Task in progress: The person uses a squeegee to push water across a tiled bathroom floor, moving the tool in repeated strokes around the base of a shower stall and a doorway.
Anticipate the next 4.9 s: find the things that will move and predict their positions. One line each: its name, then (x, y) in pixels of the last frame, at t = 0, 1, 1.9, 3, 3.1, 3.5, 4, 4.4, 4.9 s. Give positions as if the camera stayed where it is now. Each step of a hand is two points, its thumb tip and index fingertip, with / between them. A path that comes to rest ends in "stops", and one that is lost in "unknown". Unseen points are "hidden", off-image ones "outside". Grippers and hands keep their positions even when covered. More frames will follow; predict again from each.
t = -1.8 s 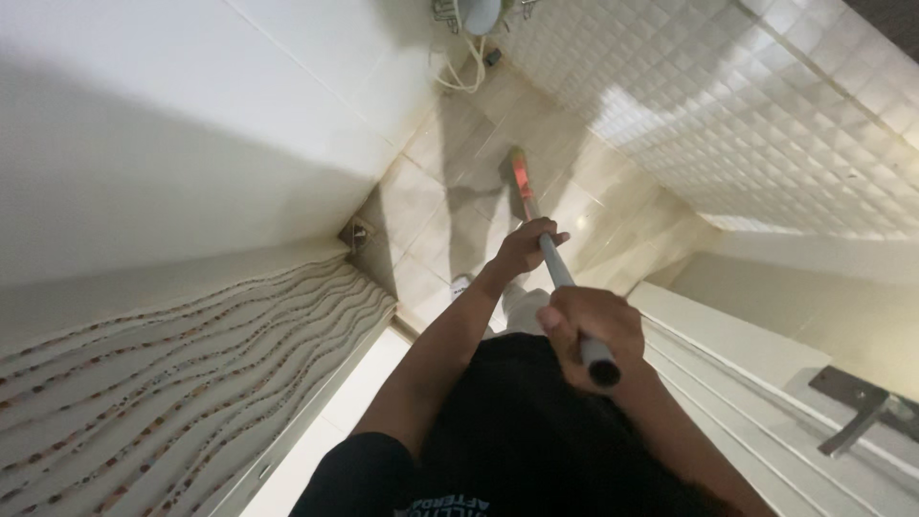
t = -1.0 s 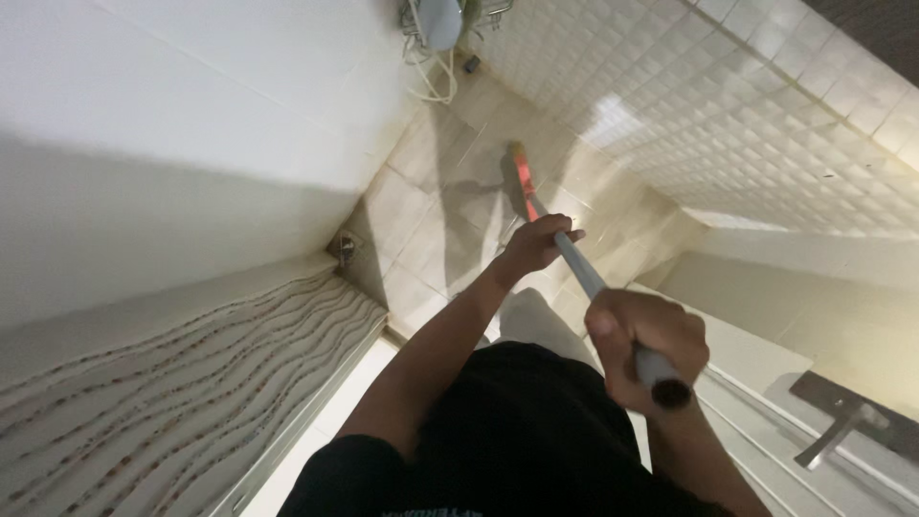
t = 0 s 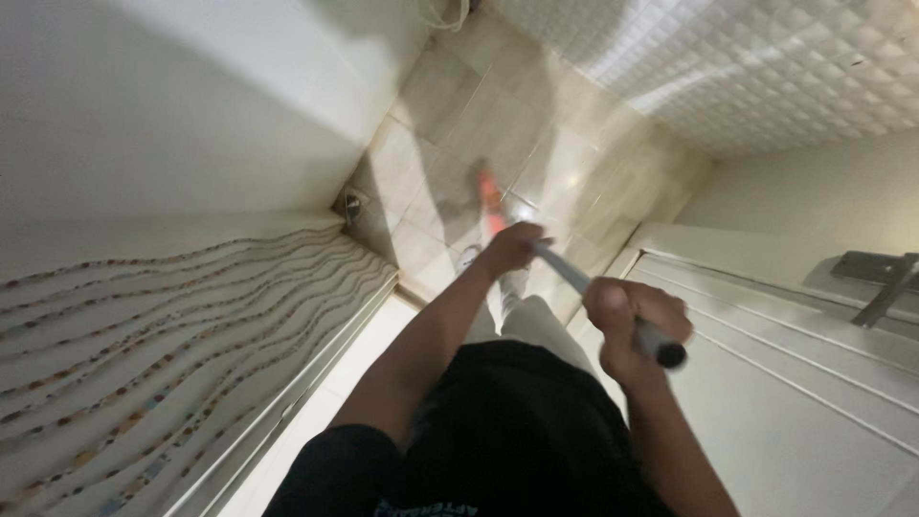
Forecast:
orange squeegee with long gray handle: (538, 247) (511, 261) (498, 273) (513, 290) (503, 288) (453, 299) (430, 279) (490, 296) (514, 273)
left hand: (554, 244)/(547, 244) (518, 248)/(501, 259) (510, 263)/(492, 270) (535, 283)/(514, 283) (525, 286)/(512, 281) (463, 291)/(457, 288) (449, 271)/(432, 276) (510, 281)/(494, 283) (523, 260)/(506, 263)
right hand: (615, 282)/(601, 322) (637, 278)/(634, 327) (586, 299)/(580, 347) (487, 395)/(528, 426) (482, 378)/(509, 405) (554, 333)/(557, 378) (504, 328)/(502, 368) (480, 396)/(497, 421) (605, 329)/(595, 369)

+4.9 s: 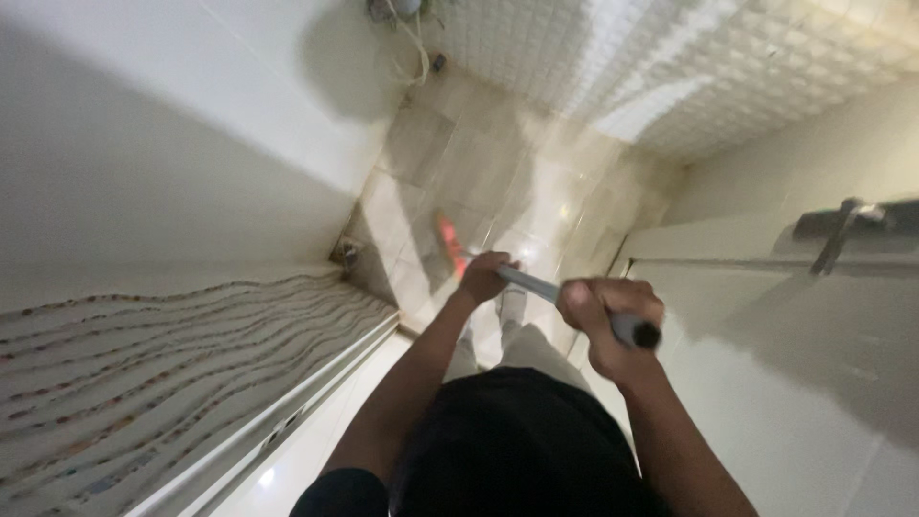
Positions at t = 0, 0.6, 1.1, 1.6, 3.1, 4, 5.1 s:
orange squeegee with long gray handle: (504, 270) (492, 236) (515, 208) (473, 194) (447, 155) (472, 135) (449, 171)
left hand: (517, 265)/(503, 271) (500, 238)/(486, 244) (528, 219)/(519, 215) (502, 208)/(485, 219) (487, 172)/(474, 179) (490, 153)/(479, 162) (478, 188)/(474, 187)
right hand: (576, 283)/(578, 326) (548, 212)/(557, 246) (520, 221)/(554, 247) (534, 221)/(559, 253) (417, 181)/(454, 212) (493, 154)/(512, 148) (431, 164)/(455, 193)

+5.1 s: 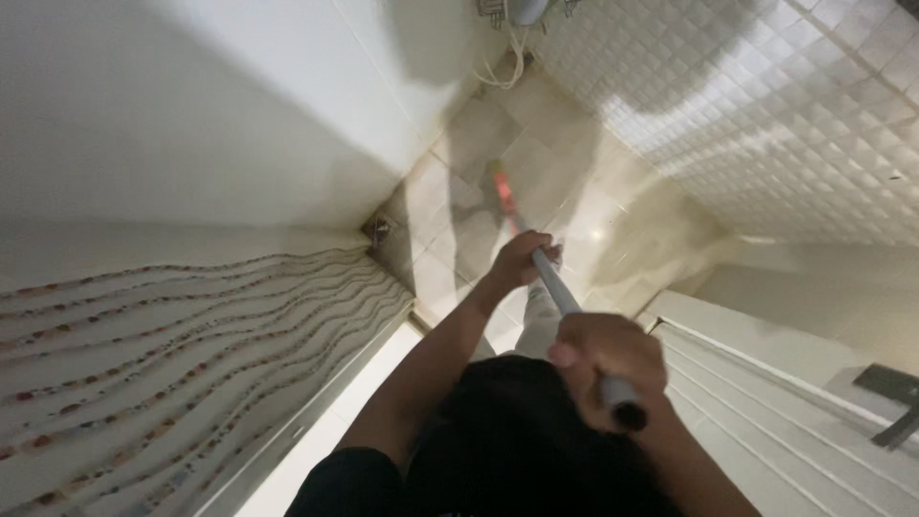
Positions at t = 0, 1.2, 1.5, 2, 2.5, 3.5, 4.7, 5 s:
orange squeegee with long gray handle: (538, 256) (563, 296) (661, 297) (579, 276) (563, 257) (528, 253) (573, 266) (580, 278)
left hand: (548, 250)/(544, 248) (569, 291)/(551, 289) (652, 290)/(631, 293) (568, 267)/(563, 265) (573, 256)/(550, 262) (541, 255)/(532, 245) (577, 256)/(556, 263) (591, 277)/(577, 277)
right hand: (561, 328)/(572, 356) (626, 360)/(640, 390) (708, 422)/(756, 447) (682, 296)/(667, 319) (575, 336)/(590, 352) (531, 286)/(548, 316) (630, 349)/(639, 368) (513, 366)/(563, 387)

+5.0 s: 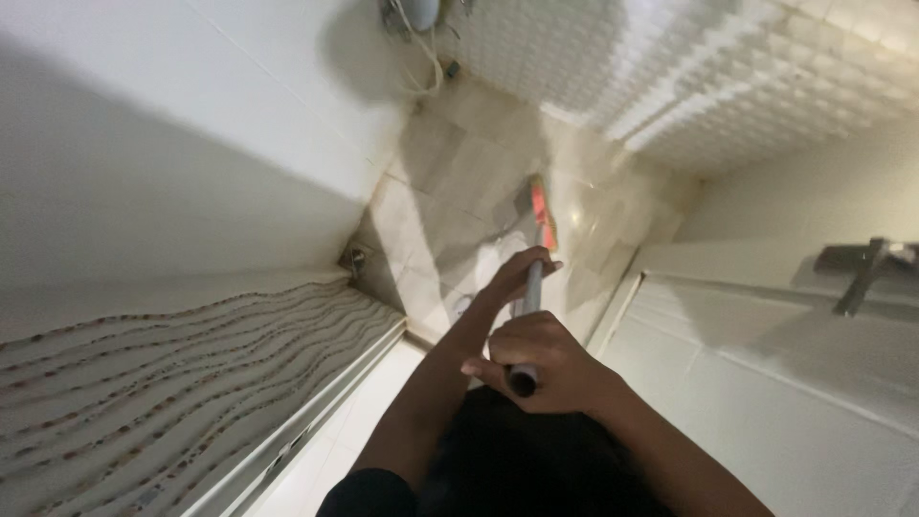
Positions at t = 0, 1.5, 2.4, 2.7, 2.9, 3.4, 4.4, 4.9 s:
orange squeegee with long gray handle: (536, 270) (576, 258) (591, 246) (511, 260) (510, 246) (485, 265) (513, 269) (574, 244)
left hand: (557, 268)/(546, 271) (583, 260)/(566, 264) (602, 252)/(585, 255) (521, 254)/(513, 254) (525, 244)/(519, 248) (499, 263)/(503, 259) (518, 267)/(503, 275) (581, 254)/(568, 257)
right hand: (469, 364)/(520, 371) (532, 345)/(578, 353) (551, 336)/(600, 339) (552, 281)/(574, 299) (557, 278)/(581, 310) (444, 323)/(490, 336) (577, 278)/(583, 303) (517, 331)/(569, 330)

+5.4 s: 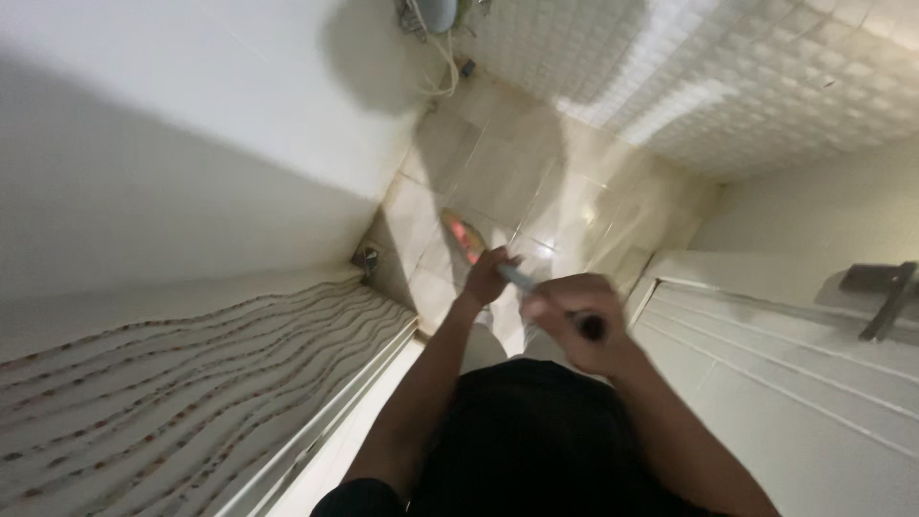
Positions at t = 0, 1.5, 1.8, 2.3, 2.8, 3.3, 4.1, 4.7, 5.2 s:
orange squeegee with long gray handle: (505, 269) (613, 301) (612, 293) (551, 307) (547, 322) (506, 330) (477, 328) (514, 314) (525, 328)
left hand: (523, 261)/(510, 265) (595, 298)/(592, 283) (605, 279)/(586, 285) (551, 299)/(537, 301) (560, 305)/(549, 300) (522, 317)/(509, 321) (494, 314)/(479, 319) (542, 302)/(522, 310) (548, 309)/(528, 315)
right hand: (535, 311)/(535, 325) (605, 418)/(653, 416) (660, 413)/(711, 433) (583, 400)/(625, 416) (555, 443)/(604, 468) (595, 389)/(613, 425) (579, 367)/(590, 410) (462, 417)/(513, 430) (553, 422)/(571, 459)

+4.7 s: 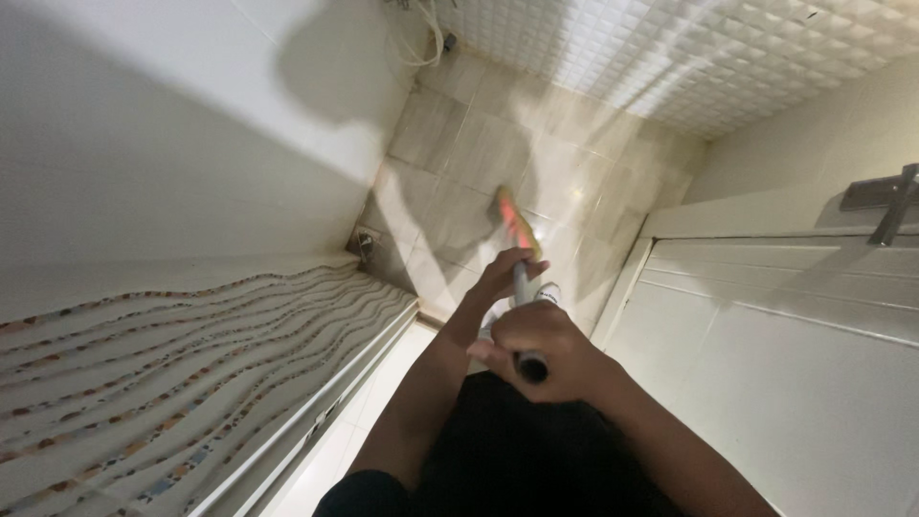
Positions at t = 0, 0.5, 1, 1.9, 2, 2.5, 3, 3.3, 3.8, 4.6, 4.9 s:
orange squeegee with long gray handle: (520, 270) (532, 282) (537, 305) (563, 393) (563, 387) (593, 440) (548, 405) (604, 440) (568, 429) (602, 447) (570, 425)
left hand: (546, 267)/(527, 276) (553, 272)/(533, 279) (548, 297)/(528, 304) (555, 363)/(544, 363) (555, 359)/(543, 362) (575, 425)/(580, 404) (537, 371)/(531, 367) (593, 404)/(583, 404) (560, 402)/(552, 396) (593, 426)/(594, 414) (558, 398)/(550, 392)
right hand: (475, 353)/(527, 364) (567, 351)/(587, 387) (583, 369)/(605, 402) (658, 491)/(640, 504) (673, 489)/(656, 512) (564, 510)/outside (639, 497)/outside outside outside outside (669, 508)/outside

